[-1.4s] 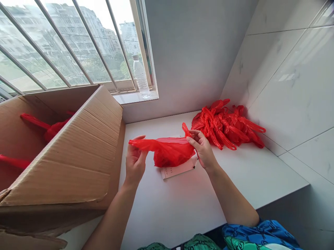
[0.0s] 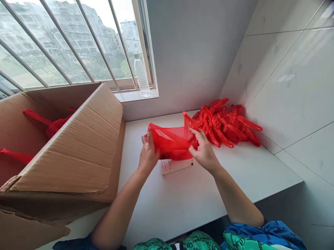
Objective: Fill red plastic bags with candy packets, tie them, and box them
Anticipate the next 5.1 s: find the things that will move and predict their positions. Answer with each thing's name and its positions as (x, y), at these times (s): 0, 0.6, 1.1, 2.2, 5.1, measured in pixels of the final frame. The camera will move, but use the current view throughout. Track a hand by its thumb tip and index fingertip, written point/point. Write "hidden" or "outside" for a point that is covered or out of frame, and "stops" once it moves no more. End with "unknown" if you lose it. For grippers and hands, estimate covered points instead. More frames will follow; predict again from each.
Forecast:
red plastic bag of candy: (172, 144) (174, 157) (171, 158) stops
left hand: (156, 148)/(152, 128) (161, 157)/(159, 142) (154, 170)/(160, 145) (162, 167)/(161, 167) (159, 158)/(156, 169)
right hand: (192, 147)/(188, 129) (185, 148)/(187, 152) (181, 150)/(178, 148) (189, 154)/(183, 156) unknown

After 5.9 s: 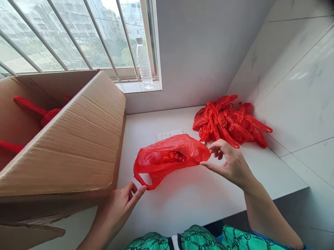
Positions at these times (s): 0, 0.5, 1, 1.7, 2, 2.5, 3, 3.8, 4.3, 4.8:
red plastic bag of candy: (170, 156) (170, 151) (173, 141) (170, 143) (172, 148) (170, 148) (168, 150) (170, 152) (172, 155) (171, 156)
left hand: (144, 187)/(135, 200) (152, 174)/(147, 171) (139, 123)/(132, 114) (154, 116)/(155, 115) (164, 122)/(164, 123) (168, 130)/(162, 119) (163, 124)/(170, 125) (154, 140)/(153, 136) (171, 149)/(170, 139) (171, 151)/(171, 142)
right hand: (203, 163)/(209, 151) (197, 161)/(201, 154) (216, 104)/(212, 106) (178, 112)/(174, 107) (170, 118)/(170, 120) (174, 115)/(167, 118) (171, 129)/(167, 130) (187, 162)/(189, 137) (170, 159)/(173, 138) (169, 161)/(172, 141)

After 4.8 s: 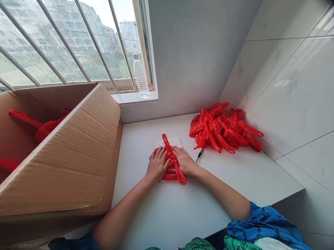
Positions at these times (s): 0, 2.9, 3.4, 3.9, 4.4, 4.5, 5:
red plastic bag of candy: (170, 165) (55, 217) hidden hidden hidden hidden hidden
red plastic bag of candy: (196, 126) (196, 126) (196, 126) (200, 128) (195, 129) (191, 129) (171, 156)

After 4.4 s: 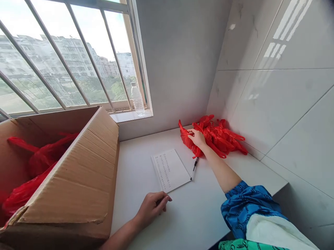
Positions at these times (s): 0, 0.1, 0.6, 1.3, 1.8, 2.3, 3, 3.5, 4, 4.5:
red plastic bag of candy: (190, 140) (186, 141) (170, 168) (169, 171) (167, 177) (172, 190) (164, 170) (168, 167) (168, 165) (177, 171)
left hand: (167, 197)/(169, 204) (167, 194)/(170, 201) (153, 172)/(154, 169) (161, 175)/(158, 165) (148, 165)/(148, 164) (159, 165)/(171, 172) (153, 165)/(154, 162) (151, 158)/(151, 159) (151, 153)/(151, 151) (150, 172)/(149, 182)
right hand: (189, 135)/(187, 132) (186, 135)/(184, 132) (181, 158)/(177, 157) (175, 175)/(173, 159) (176, 167)/(173, 160) (176, 170)/(174, 171) (185, 162)/(182, 161) (186, 152)/(187, 155) (191, 146)/(193, 146) (200, 142)/(203, 144)

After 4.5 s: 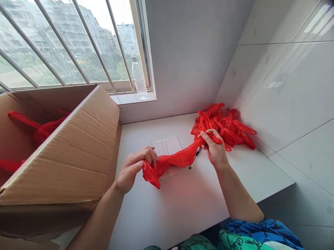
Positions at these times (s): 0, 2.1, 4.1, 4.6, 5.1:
red plastic bag of candy: (175, 160) (172, 154) (171, 153) (170, 154) (167, 154)
left hand: (144, 161)/(143, 171) (143, 161)/(154, 138) (144, 165)/(152, 141) stops
right hand: (203, 132)/(206, 135) (184, 157)/(173, 148) unknown

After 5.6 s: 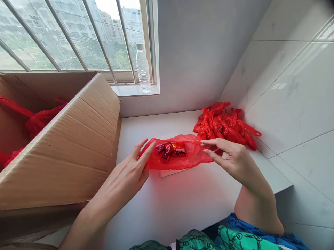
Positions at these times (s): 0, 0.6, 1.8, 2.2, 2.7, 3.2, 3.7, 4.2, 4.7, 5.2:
red plastic bag of candy: (174, 152) (178, 156) (165, 152) (170, 149) (168, 151) (166, 149) (169, 153) (167, 150) stops
left hand: (144, 166)/(157, 143) (152, 193)/(132, 164) (140, 134)/(163, 121) (168, 138)/(158, 119) (161, 129)/(169, 130) (152, 130)/(150, 129) (155, 148)/(152, 139) (164, 145)/(164, 137) stops
right hand: (208, 151)/(201, 143) (221, 166)/(223, 163) (157, 147)/(153, 136) (177, 129)/(171, 126) (172, 141)/(168, 139) (184, 172)/(184, 174) (182, 167)/(182, 144) (166, 150)/(168, 136) stops

